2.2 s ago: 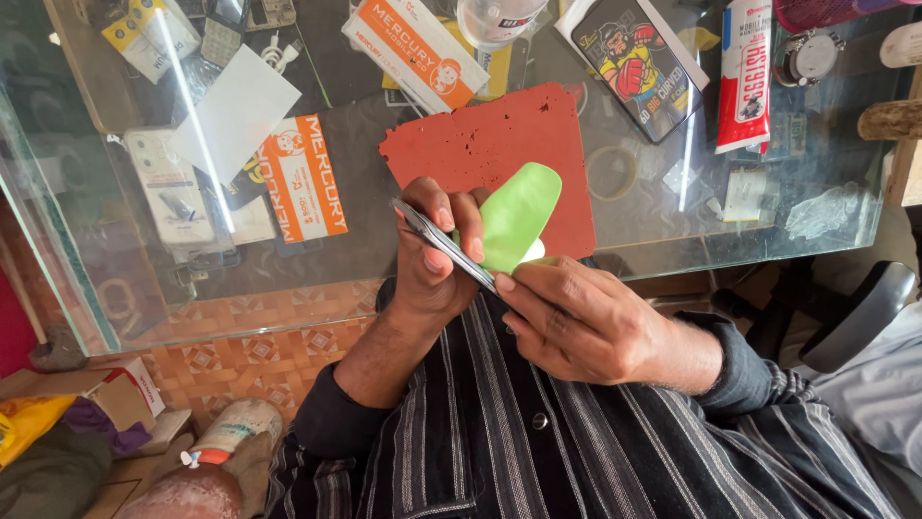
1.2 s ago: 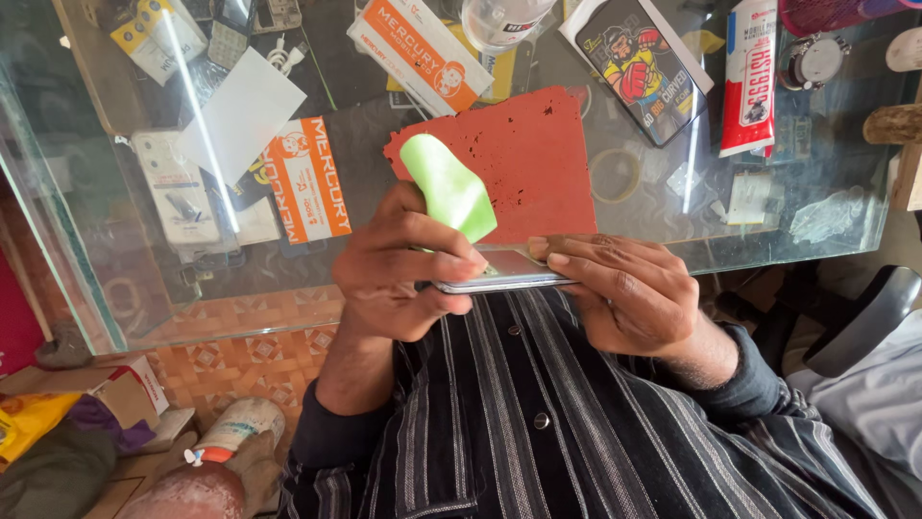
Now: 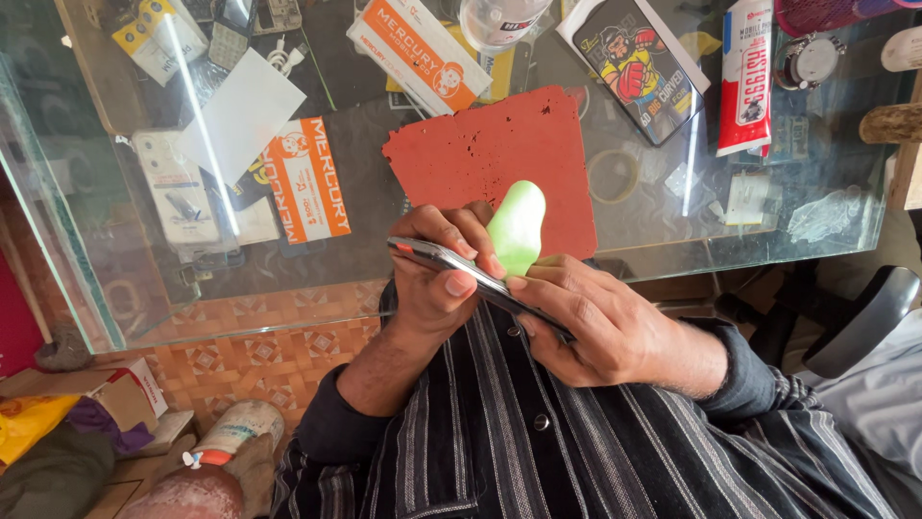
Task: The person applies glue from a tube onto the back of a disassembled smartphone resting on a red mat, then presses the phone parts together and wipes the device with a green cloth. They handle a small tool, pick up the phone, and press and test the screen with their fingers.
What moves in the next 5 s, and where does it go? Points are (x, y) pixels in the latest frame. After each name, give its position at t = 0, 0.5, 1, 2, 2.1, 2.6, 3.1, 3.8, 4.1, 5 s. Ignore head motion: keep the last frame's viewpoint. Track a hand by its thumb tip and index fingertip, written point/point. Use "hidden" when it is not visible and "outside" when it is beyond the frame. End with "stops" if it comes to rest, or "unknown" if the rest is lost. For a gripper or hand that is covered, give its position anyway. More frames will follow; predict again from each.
smartphone: (480, 283) (486, 285) (492, 301) (471, 283) (478, 283) (489, 288) (498, 296) (467, 294) (461, 313) (460, 344)
green cloth: (516, 226) (523, 226) (527, 237) (515, 229) (511, 217) (508, 217) (535, 236) (526, 258) (529, 271) (541, 311)
left hand: (464, 281)/(459, 255) (478, 285)/(470, 257) (476, 286)/(464, 254) (459, 266)/(451, 238) (455, 263)/(444, 234) (456, 267)/(440, 241) (500, 267)/(464, 248) (461, 322)/(457, 269) (455, 357)/(453, 291) (425, 404)/(450, 325)
right hand: (526, 312)/(522, 276) (529, 329)/(516, 278) (535, 318)/(529, 319) (529, 345)/(523, 311) (520, 338)/(527, 298) (536, 334)/(535, 302) (544, 312)/(525, 292) (538, 344)/(534, 323) (538, 348)/(532, 331) (531, 366)/(545, 356)

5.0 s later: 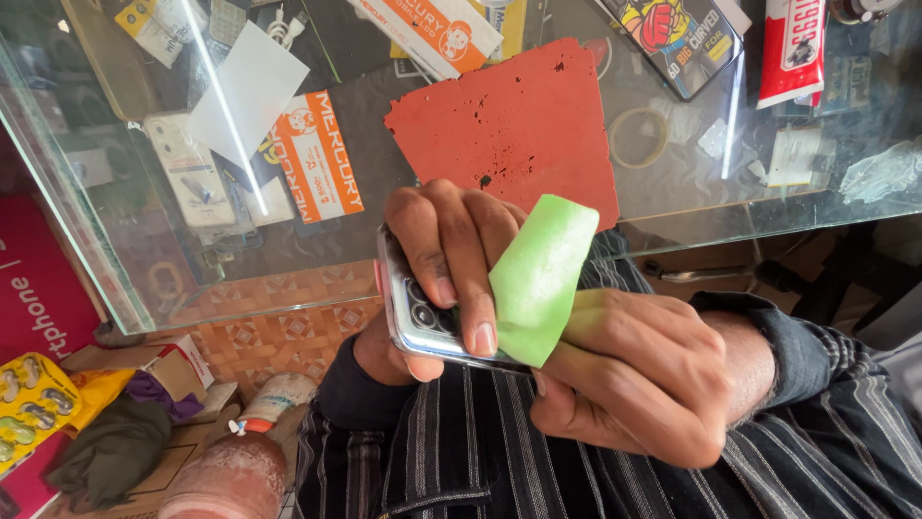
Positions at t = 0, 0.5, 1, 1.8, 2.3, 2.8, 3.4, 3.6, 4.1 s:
smartphone: (454, 317) (456, 361) (459, 372) (455, 341) (458, 293) (484, 294) (529, 240) (549, 241) (523, 175)
green cloth: (540, 280) (517, 270) (525, 284) (514, 266) (510, 230) (503, 211) (477, 185) (475, 194) (413, 212)
left hand: (415, 381)/(440, 297) (431, 431)/(426, 332) (435, 431)/(434, 342) (429, 408)/(425, 315) (440, 337)/(429, 264) (460, 340)/(447, 271) (521, 266)/(521, 239) (512, 268)/(506, 241) (418, 158)/(402, 182)
right hand: (533, 340)/(548, 329) (551, 357)/(570, 332) (534, 362)/(566, 345) (531, 361)/(571, 326) (533, 372)/(550, 302) (545, 295)/(561, 279) (556, 247)/(575, 231) (565, 261)/(615, 224) (586, 144)/(582, 125)

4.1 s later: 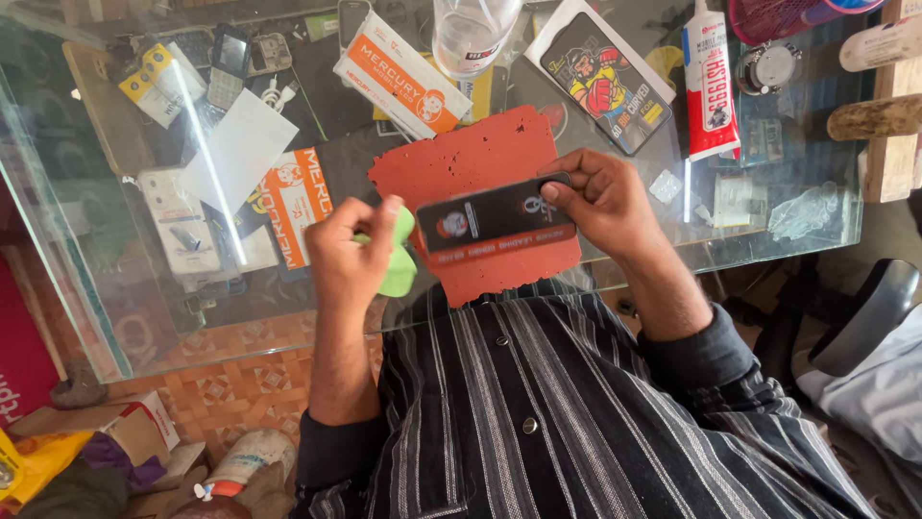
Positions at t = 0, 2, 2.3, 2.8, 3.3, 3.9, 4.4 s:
smartphone: (496, 218) (478, 198) (480, 202) (476, 203) (477, 204) (470, 202) (478, 193)
green cloth: (395, 252) (393, 220) (386, 217) (393, 214) (397, 216) (390, 221) (367, 233)
clear film with red printed stripe: (496, 221) (479, 201) (479, 201) (481, 201) (477, 206) (566, 205) (704, 260)
left hand: (399, 203)/(384, 225) (443, 250)/(380, 150) (444, 253)/(340, 143) (439, 248)/(361, 144) (438, 243)/(381, 152) (433, 241)/(379, 166) (402, 234)/(337, 160)
right hand: (550, 190)/(546, 173) outside (434, 217)/(409, 198) (431, 223)/(409, 191) (438, 207)/(430, 206) (638, 217)/(624, 207) (766, 216)/(771, 211)

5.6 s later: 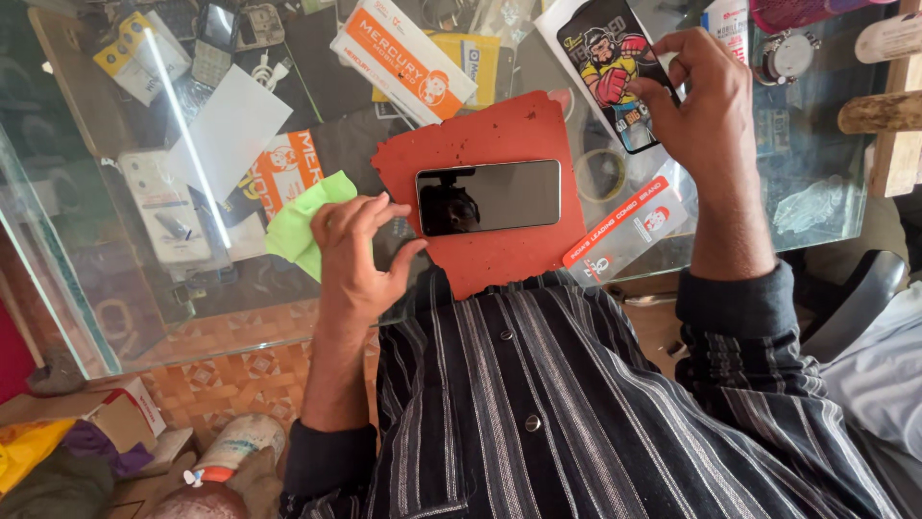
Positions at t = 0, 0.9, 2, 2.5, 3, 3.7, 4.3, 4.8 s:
tempered glass screen protector: (619, 74) (474, 193) (516, 278) (490, 297) (635, 115) (519, 193) (506, 202) (508, 203)
cartoon-printed backing sheet: (619, 74) (474, 193) (517, 278) (490, 297) (529, 201) (401, 84) stops
left hand: (418, 235)/(381, 195) (423, 237)/(406, 202) (429, 268)/(441, 252) (407, 302)/(414, 311) (446, 208)/(455, 224) (359, 154)/(346, 148) (453, 243)/(420, 172) (450, 248)/(415, 171)
right hand: (635, 87)/(660, 54) (483, 206)/(510, 168) (545, 274)/(531, 246) (536, 333)/(518, 253) (550, 254)/(559, 150) (562, 223)/(570, 145) (551, 227)/(560, 151) (553, 227)/(564, 153)

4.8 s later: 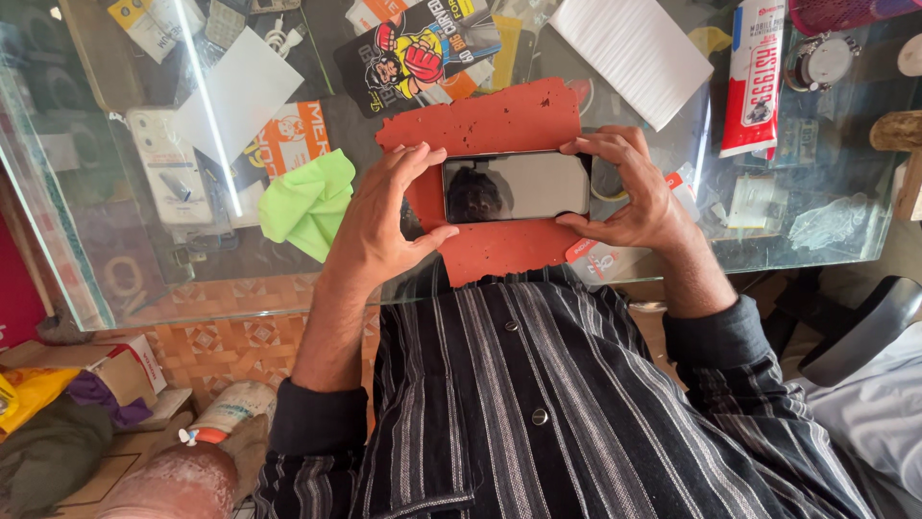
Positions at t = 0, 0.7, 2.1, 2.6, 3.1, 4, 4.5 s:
left hand: (454, 232)/(422, 148) (458, 232)/(422, 142) (451, 217)/(419, 141) (449, 201)/(416, 133) (445, 173)/(412, 123) (450, 218)/(445, 171) (455, 225)/(448, 166)

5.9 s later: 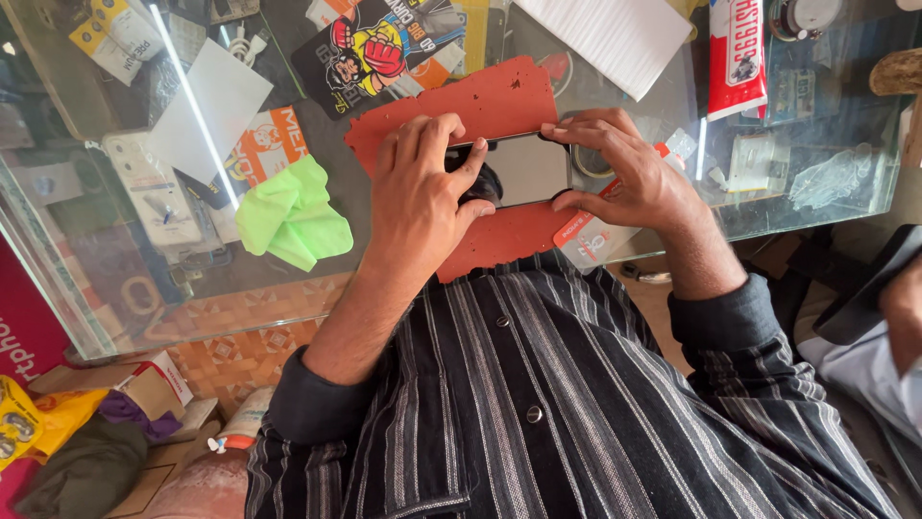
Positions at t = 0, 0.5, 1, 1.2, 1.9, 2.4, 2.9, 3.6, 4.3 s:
left hand: (488, 216)/(482, 148) (493, 214)/(487, 148) (448, 175)/(455, 130) (375, 172)/(385, 152) (417, 200)/(412, 159) (477, 228)/(473, 160) (480, 236)/(465, 168) (467, 232)/(469, 173) (455, 220)/(470, 169)
right hand: (556, 212)/(554, 129) (619, 163)/(602, 148) (589, 199)/(567, 165) (589, 201)/(571, 165) (591, 200)/(573, 158) (587, 196)/(568, 154) (581, 190)/(563, 153) (508, 259)/(477, 219) (536, 253)/(499, 208)

